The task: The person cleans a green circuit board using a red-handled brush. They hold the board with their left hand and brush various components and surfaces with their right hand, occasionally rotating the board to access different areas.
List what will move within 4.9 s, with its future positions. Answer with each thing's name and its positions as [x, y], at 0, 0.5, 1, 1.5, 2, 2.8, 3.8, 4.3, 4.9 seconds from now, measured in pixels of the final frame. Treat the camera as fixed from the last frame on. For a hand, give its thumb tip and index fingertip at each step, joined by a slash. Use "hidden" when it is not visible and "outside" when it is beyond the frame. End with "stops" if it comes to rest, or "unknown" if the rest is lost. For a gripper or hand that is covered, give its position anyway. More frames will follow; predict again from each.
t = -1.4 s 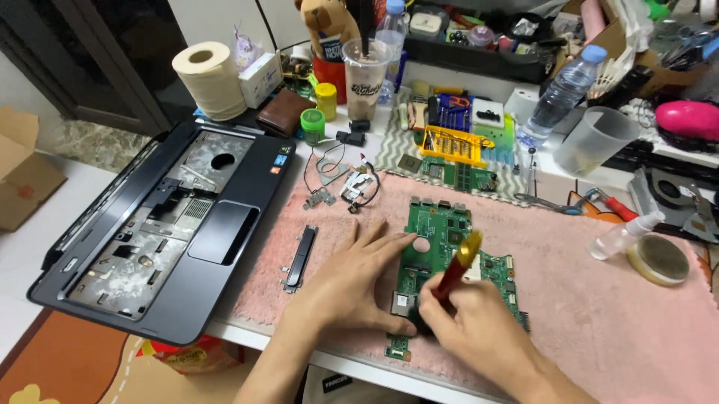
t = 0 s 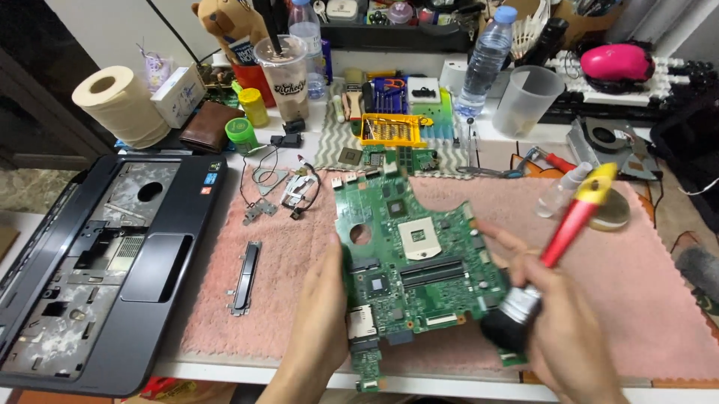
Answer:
green circuit board: [416, 267] [430, 275] [439, 272] [418, 260] [414, 257] [404, 255] [408, 255] [389, 242] [394, 238]
red and yellow handled brush: [550, 256] [603, 277] [616, 276] [647, 299] [473, 340] [657, 343] [515, 336] [562, 225] [570, 21]
left hand: [334, 235]/[377, 240] [350, 241]/[379, 232] [349, 236]/[385, 240] [333, 236]/[377, 222] [322, 247]/[381, 226] [319, 238]/[333, 234] [318, 240]/[350, 218] [329, 253]/[351, 226] [309, 243]/[325, 233]
right hand: [523, 260]/[517, 287] [573, 262]/[578, 308] [587, 262]/[577, 307] [590, 296]/[553, 319] [475, 348]/[453, 290] [672, 296]/[607, 336] [505, 322]/[488, 287] [524, 228]/[545, 247] [549, 35]/[570, 72]

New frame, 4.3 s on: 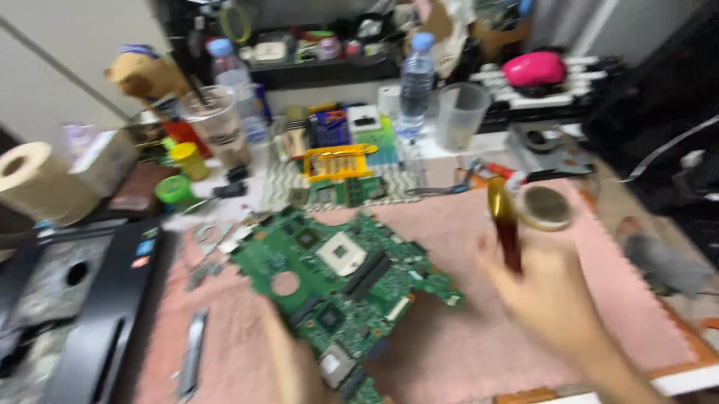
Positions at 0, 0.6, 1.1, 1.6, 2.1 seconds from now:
green circuit board: [339, 286] [354, 275] [333, 276] [349, 292] [345, 292]
red and yellow handled brush: [508, 238] [483, 40] [531, 268] [525, 314] [529, 300]
left hand: [273, 313]/[303, 272] [262, 297]/[285, 279] [246, 276]/[274, 288] [279, 325]/[335, 336] [279, 343]/[345, 374]
right hand: [473, 246]/[497, 262] [466, 55]/[494, 86] [520, 247]/[510, 229] [443, 319]/[442, 300] [437, 313]/[437, 308]

